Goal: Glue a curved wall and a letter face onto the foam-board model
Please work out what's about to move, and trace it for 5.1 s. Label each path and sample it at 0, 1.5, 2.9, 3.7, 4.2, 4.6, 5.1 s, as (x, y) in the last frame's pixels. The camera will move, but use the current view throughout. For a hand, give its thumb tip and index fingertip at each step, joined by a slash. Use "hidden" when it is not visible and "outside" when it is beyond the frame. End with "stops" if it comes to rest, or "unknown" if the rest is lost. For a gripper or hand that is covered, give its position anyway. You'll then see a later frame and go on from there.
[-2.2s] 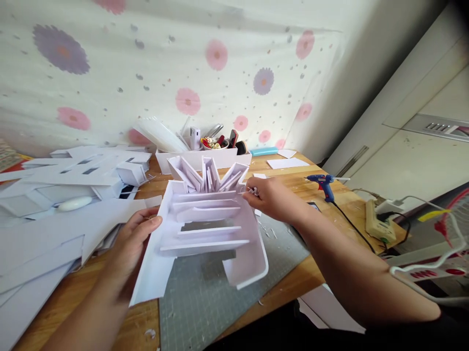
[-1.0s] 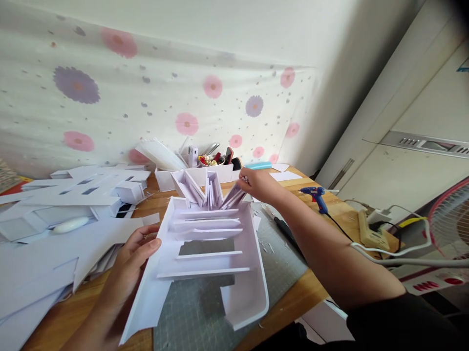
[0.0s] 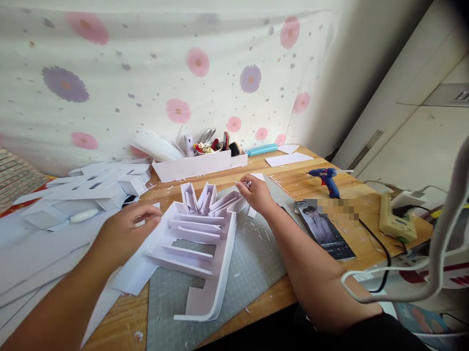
bunch of white foam strips: (226, 201) (227, 195) (187, 240) (191, 261) (186, 258) stops
small white foam piece: hidden hidden hidden hidden hidden (253, 212) (225, 203)
right hand: (236, 184)/(240, 188) (239, 184)/(242, 188) (227, 193)/(223, 194) (226, 189)/(222, 195) (238, 182)/(234, 184) (259, 213)/(246, 213) (234, 201)/(233, 203)

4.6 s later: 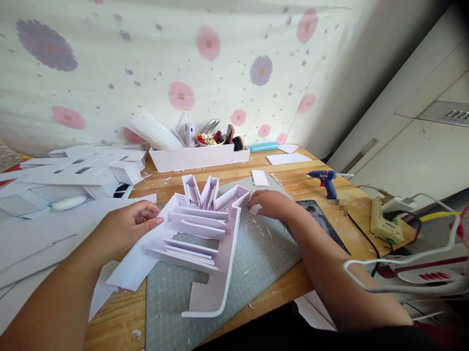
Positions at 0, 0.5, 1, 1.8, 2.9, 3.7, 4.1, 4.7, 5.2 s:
small white foam piece: (255, 209) (230, 199) (224, 198) (228, 213) (214, 206) (222, 216) (219, 218) (220, 232) (221, 228)
left hand: (164, 217)/(159, 217) (163, 219)/(162, 221) (161, 219)/(162, 221) (161, 218)/(163, 221) (176, 212)/(177, 206) (222, 217)/(225, 216) (216, 219)/(220, 218) (216, 233)/(223, 230) (218, 232)/(223, 229)
right hand: (261, 210)/(247, 210) (239, 197)/(239, 200) (238, 194)/(235, 200) (240, 207)/(232, 211) (227, 208)/(217, 208) (238, 190)/(230, 188) (238, 189)/(230, 188) (236, 192)/(229, 191) (235, 194)/(228, 193)

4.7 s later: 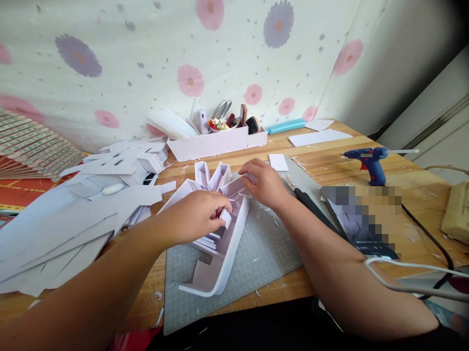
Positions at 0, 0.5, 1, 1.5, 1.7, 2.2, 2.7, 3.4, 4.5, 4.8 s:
blue hot glue gun: (369, 159) (369, 159) (369, 159) (369, 159) (369, 159) (372, 154) (364, 151) (245, 189) (246, 194) (248, 193)
small white foam piece: (225, 217) (229, 214) (229, 214) (227, 218) (226, 219) (227, 219) (226, 219) (176, 187) (181, 194) (180, 193)
left hand: (220, 219)/(229, 216) (225, 218)/(232, 214) (223, 218)/(227, 219) (221, 222)/(227, 220) (222, 222)/(227, 220) (220, 221)/(227, 219) (221, 222)/(227, 220) (164, 192)/(170, 185) (168, 196)/(178, 191) (166, 196)/(177, 191)
right hand: (244, 177)/(237, 176) (243, 179)/(236, 178) (243, 179)/(235, 178) (352, 156)/(347, 154) (360, 167)/(358, 163) (379, 166)/(380, 161) (361, 163)/(364, 165) (229, 204)/(236, 199) (228, 205)/(246, 207) (232, 205)/(249, 208)

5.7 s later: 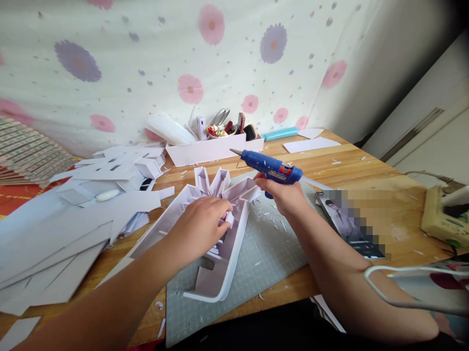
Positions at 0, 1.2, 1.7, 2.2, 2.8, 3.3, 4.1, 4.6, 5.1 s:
blue hot glue gun: (271, 169) (267, 170) (267, 171) (267, 178) (260, 194) (248, 198) (246, 199) (258, 193) (252, 198)
left hand: (229, 224)/(232, 221) (225, 226)/(229, 228) (223, 228)/(226, 220) (230, 225)/(228, 234) (229, 226)/(233, 230) (230, 234)/(235, 234) (233, 237)/(236, 237) (227, 232)/(232, 236) (226, 232)/(232, 236)
right hand: (255, 179)/(258, 180) (253, 182)/(255, 179) (252, 182)/(255, 179) (265, 195)/(265, 189) (274, 204)/(270, 202) (267, 202)/(260, 202) (263, 203)/(256, 202) (270, 204)/(269, 202) (265, 206)/(262, 205)

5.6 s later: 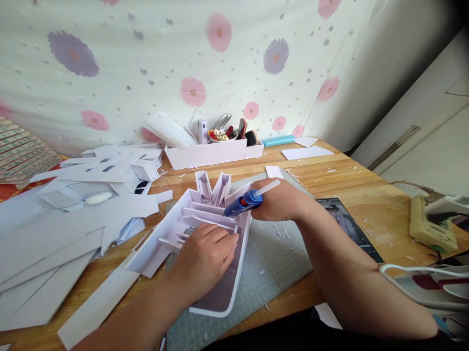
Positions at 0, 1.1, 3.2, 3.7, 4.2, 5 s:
blue hot glue gun: (244, 203) (273, 165) (270, 168) stops
left hand: (234, 239)/(237, 243) (202, 195)/(203, 184) (171, 204)/(171, 206) (176, 200)/(174, 208) (173, 211)/(176, 211) (169, 212)/(174, 212)
right hand: (256, 209)/(253, 209) (262, 174)/(262, 172) (258, 177)/(261, 176) stops

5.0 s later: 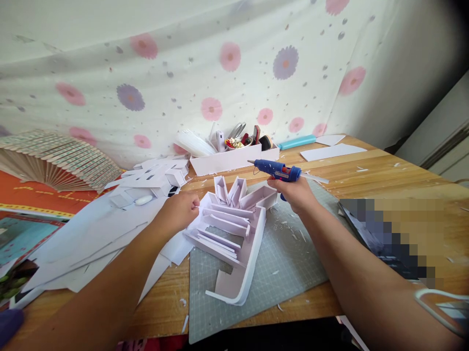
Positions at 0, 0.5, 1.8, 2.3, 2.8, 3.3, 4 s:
blue hot glue gun: (278, 171) (277, 171) (275, 173) (275, 174) (274, 174) (273, 175) (268, 181)
small white foam piece: (201, 207) (202, 212) (197, 217) (197, 221) (199, 221) (201, 217) (198, 204)
left hand: (193, 210)/(197, 211) (198, 219)/(201, 219) (193, 220)/(194, 229) (189, 225)/(193, 231) (193, 225)/(198, 235) (196, 219)/(197, 224) (193, 203)/(187, 202)
right hand: (268, 180)/(270, 179) (268, 181)/(270, 178) (267, 182)/(269, 180) (265, 184)/(268, 181) (265, 184)/(268, 181) (265, 184)/(267, 181) (258, 191)/(262, 190)

